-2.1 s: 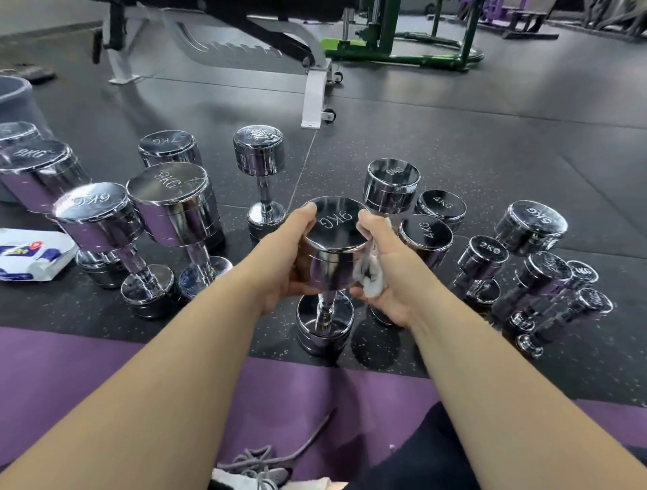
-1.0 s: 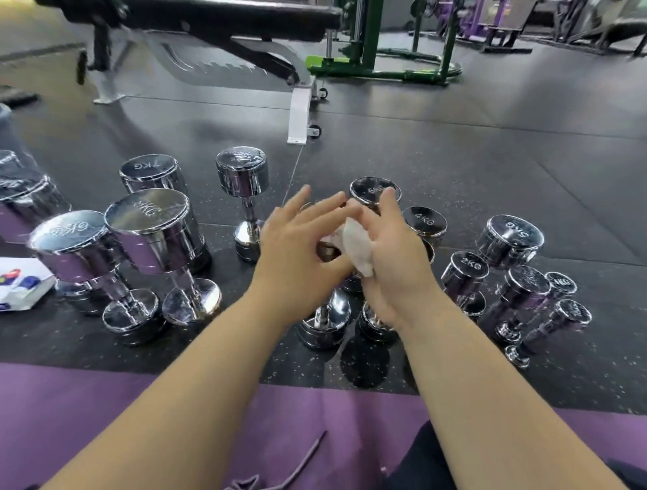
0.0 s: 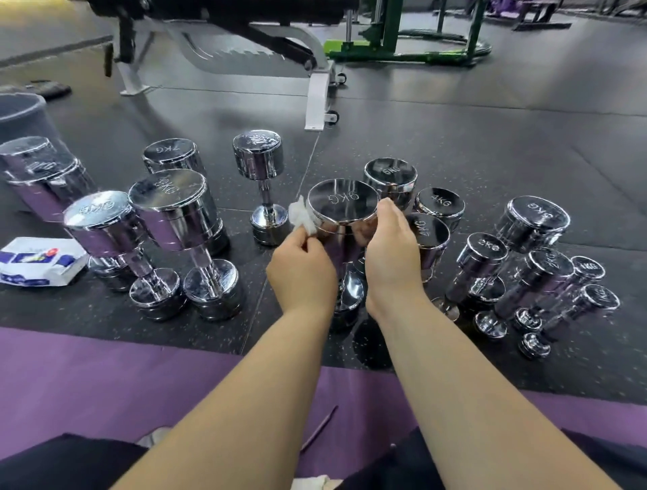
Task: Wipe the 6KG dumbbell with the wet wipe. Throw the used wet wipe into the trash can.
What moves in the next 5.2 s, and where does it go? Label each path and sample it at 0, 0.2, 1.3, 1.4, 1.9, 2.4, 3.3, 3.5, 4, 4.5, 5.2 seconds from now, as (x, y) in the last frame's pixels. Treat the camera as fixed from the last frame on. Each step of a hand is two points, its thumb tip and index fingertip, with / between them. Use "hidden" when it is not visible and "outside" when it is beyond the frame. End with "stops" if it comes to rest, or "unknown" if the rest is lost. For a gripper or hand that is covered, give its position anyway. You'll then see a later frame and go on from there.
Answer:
crumpled white wet wipe: (300, 215) (313, 256) (153, 193) (160, 189) (177, 192) (179, 196) (150, 201) (176, 156) (138, 151) (122, 174) (186, 178)
left hand: (304, 242)/(318, 251) (311, 269)/(315, 286) (68, 154)/(75, 158) (104, 136)/(109, 144) (157, 150)/(165, 184) (166, 175)/(173, 200) (143, 171)/(141, 168) (110, 179)/(116, 167) (187, 222)/(131, 167) (192, 226)/(137, 168) (190, 226)/(120, 171)
right hand: (380, 201)/(371, 197) (374, 211)/(376, 195) (154, 191)/(162, 193) (158, 187)/(157, 191) (169, 207)/(166, 198) (157, 201)/(166, 197) (145, 186)/(150, 190) (186, 166)/(163, 160) (128, 187)/(144, 168) (138, 197)/(128, 195) (172, 128)/(170, 114)

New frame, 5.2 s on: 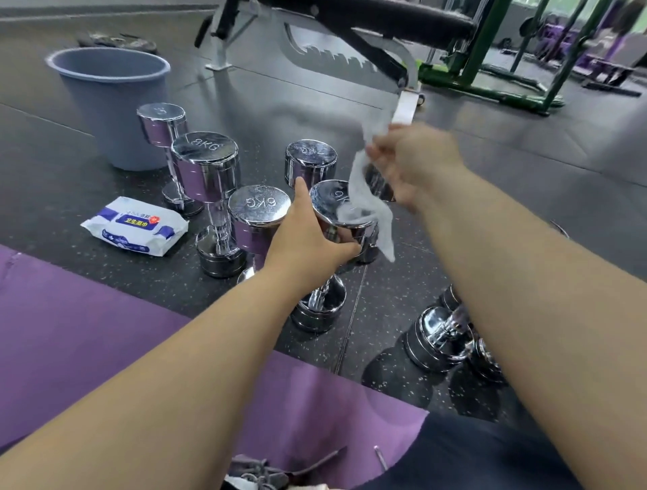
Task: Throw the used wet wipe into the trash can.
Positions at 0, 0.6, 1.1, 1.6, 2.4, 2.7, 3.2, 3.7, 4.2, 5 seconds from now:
crumpled white wet wipe: (366, 197) (343, 187) (317, 196) (343, 197) (326, 179) (332, 190) (351, 198) (383, 210) (406, 218) (336, 218)
chrome 9KG dumbbell: (336, 242) (331, 246) (327, 252) (329, 245) (329, 244) (329, 244) (332, 244) (339, 247) (354, 254) (360, 234)
left hand: (358, 246)/(297, 172) (359, 247)/(298, 173) (363, 247)/(317, 179) (358, 250)/(299, 178) (362, 253)/(301, 177) (366, 248)/(304, 177) (366, 253)/(302, 177) (341, 198)/(345, 191) (348, 192)/(376, 211) (335, 204)/(334, 226)
right hand: (372, 146)/(379, 132) (363, 192)/(358, 193) (330, 207)/(304, 199) (356, 202)/(347, 180) (337, 188)/(330, 166) (344, 198)/(329, 176) (364, 204)/(363, 176) (380, 213)/(358, 205) (394, 219)/(361, 218) (326, 224)/(332, 237)

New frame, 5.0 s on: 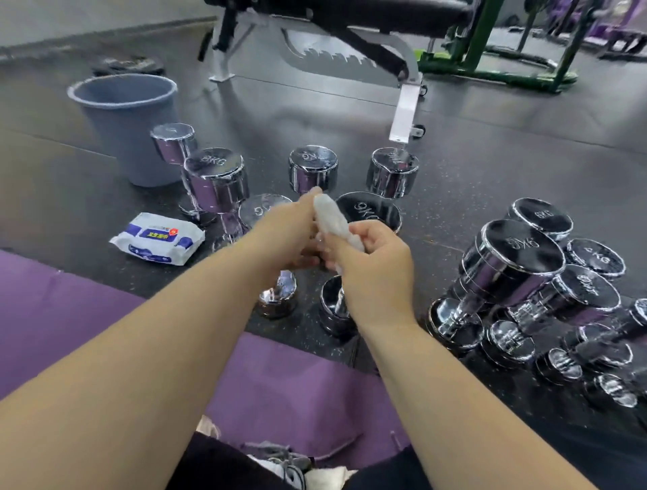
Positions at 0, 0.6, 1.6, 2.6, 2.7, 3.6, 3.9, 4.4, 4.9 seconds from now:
crumpled white wet wipe: (334, 220) (160, 177) (54, 135) (3, 100) outside (103, 72) (119, 87) hidden hidden
gray plastic trash can: (129, 127) (129, 127) (129, 127) (129, 127) (129, 127) (129, 127) (129, 119) (105, 135) (61, 164)
left hand: (333, 207)/(333, 227) (160, 174)/(165, 170) (51, 145)/(42, 131) outside outside (106, 69)/(107, 74) (112, 120)/(120, 106) (78, 115)/(89, 116) (33, 156)/(43, 152)
right hand: (324, 227)/(331, 238) (151, 181)/(145, 172) (43, 142)/(41, 133) (9, 108)/outside outside (111, 80)/(100, 80) (129, 109)/(117, 104) (114, 109)/(104, 93) (89, 209)/(83, 163)

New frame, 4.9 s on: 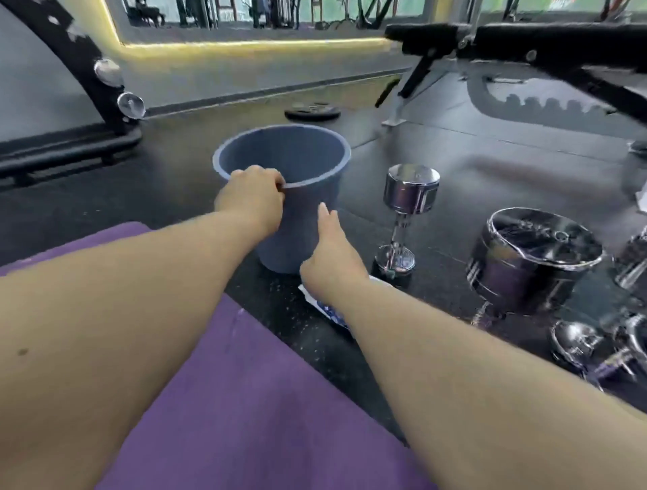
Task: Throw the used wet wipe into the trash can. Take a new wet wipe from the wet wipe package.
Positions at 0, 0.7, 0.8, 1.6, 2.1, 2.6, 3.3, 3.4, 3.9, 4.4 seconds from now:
white and blue wet wipe package: (329, 308) (346, 297) (349, 301) (343, 331) (351, 329) (353, 333) (343, 337) stops
gray plastic trash can: (288, 197) (292, 214) stops
left hand: (275, 188)/(281, 184) (343, 298)/(344, 276) (350, 298)/(348, 275) (346, 292)/(332, 297) (370, 323)/(346, 316) (364, 316)/(349, 321) (327, 298)/(327, 309) (325, 300)/(325, 310) (325, 294)/(323, 301) (323, 296)/(323, 302)
right hand: (313, 258)/(319, 201) (355, 316)/(372, 285) (355, 318)/(369, 287) (357, 340)/(365, 291) (381, 320)/(370, 306) (383, 319)/(370, 310) (351, 311)/(355, 318) (348, 314)/(358, 322) (355, 297)/(363, 308) (354, 298)/(351, 309)

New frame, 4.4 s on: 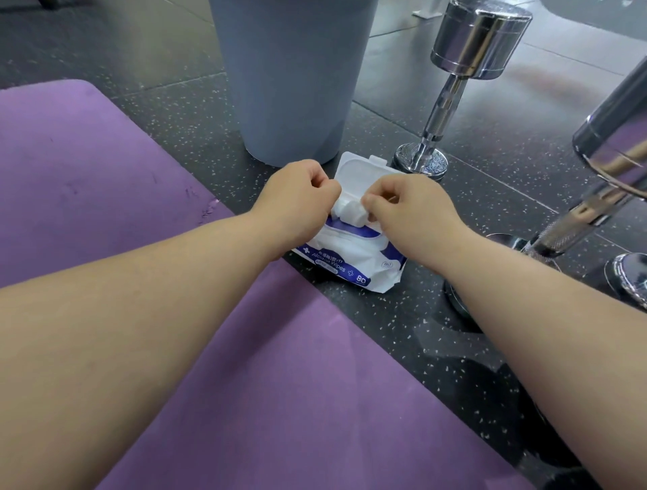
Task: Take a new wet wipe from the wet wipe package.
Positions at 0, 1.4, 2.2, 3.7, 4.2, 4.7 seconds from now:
white wet wipe sheet: (350, 210) (362, 187) (339, 210) (322, 184) (313, 185) (316, 201)
white and blue wet wipe package: (349, 242) (355, 254) (355, 254) (351, 241) (339, 241) (336, 228)
left hand: (326, 185)/(325, 196) (347, 176)/(354, 168) (329, 173)/(324, 177) (336, 180)/(326, 204) (329, 184)/(320, 208) (361, 239)/(378, 225)
right hand: (368, 194)/(362, 208) (370, 185)/(358, 197) (356, 181)/(343, 188) (361, 205)/(352, 207) (357, 218)/(336, 205) (418, 229)/(389, 219)

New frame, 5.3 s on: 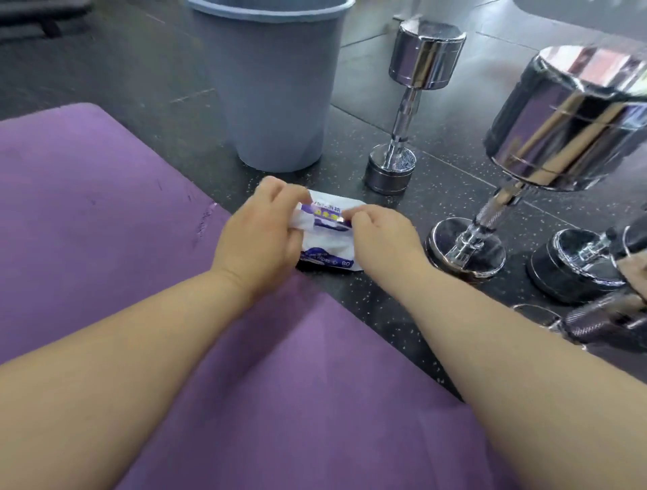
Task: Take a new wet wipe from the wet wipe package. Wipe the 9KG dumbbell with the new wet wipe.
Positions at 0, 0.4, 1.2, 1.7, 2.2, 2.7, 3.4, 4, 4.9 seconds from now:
white wet wipe sheet: (300, 217) (350, 243) hidden outside outside outside outside outside outside
left hand: (287, 219)/(304, 200) (344, 231)/(357, 239) unknown
right hand: (361, 219)/(340, 225) (383, 260)/(360, 230) unknown

